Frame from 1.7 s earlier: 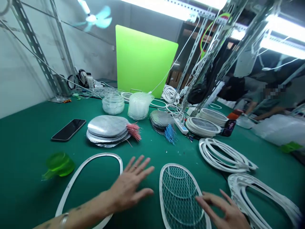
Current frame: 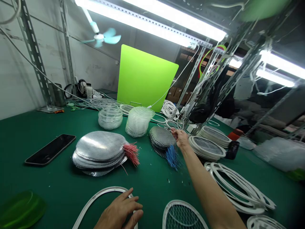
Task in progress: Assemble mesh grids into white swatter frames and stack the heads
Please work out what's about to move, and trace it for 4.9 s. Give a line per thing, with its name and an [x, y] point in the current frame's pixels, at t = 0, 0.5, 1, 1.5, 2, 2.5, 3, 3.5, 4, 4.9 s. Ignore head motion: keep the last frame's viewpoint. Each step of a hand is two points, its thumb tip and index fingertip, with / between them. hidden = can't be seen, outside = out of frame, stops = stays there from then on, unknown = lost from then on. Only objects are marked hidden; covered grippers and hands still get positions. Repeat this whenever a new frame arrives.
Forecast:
oval metal mesh grid with blue wire: [163, 135] [153, 161] outside outside outside outside outside outside outside outside
left hand: [141, 214]/[143, 210] [144, 164]/[142, 158] outside outside outside/[77, 227] outside/[77, 228] outside/[84, 222] outside/[99, 224] outside outside
right hand: [174, 125]/[173, 126] [187, 180]/[165, 177] outside outside outside outside outside outside outside outside

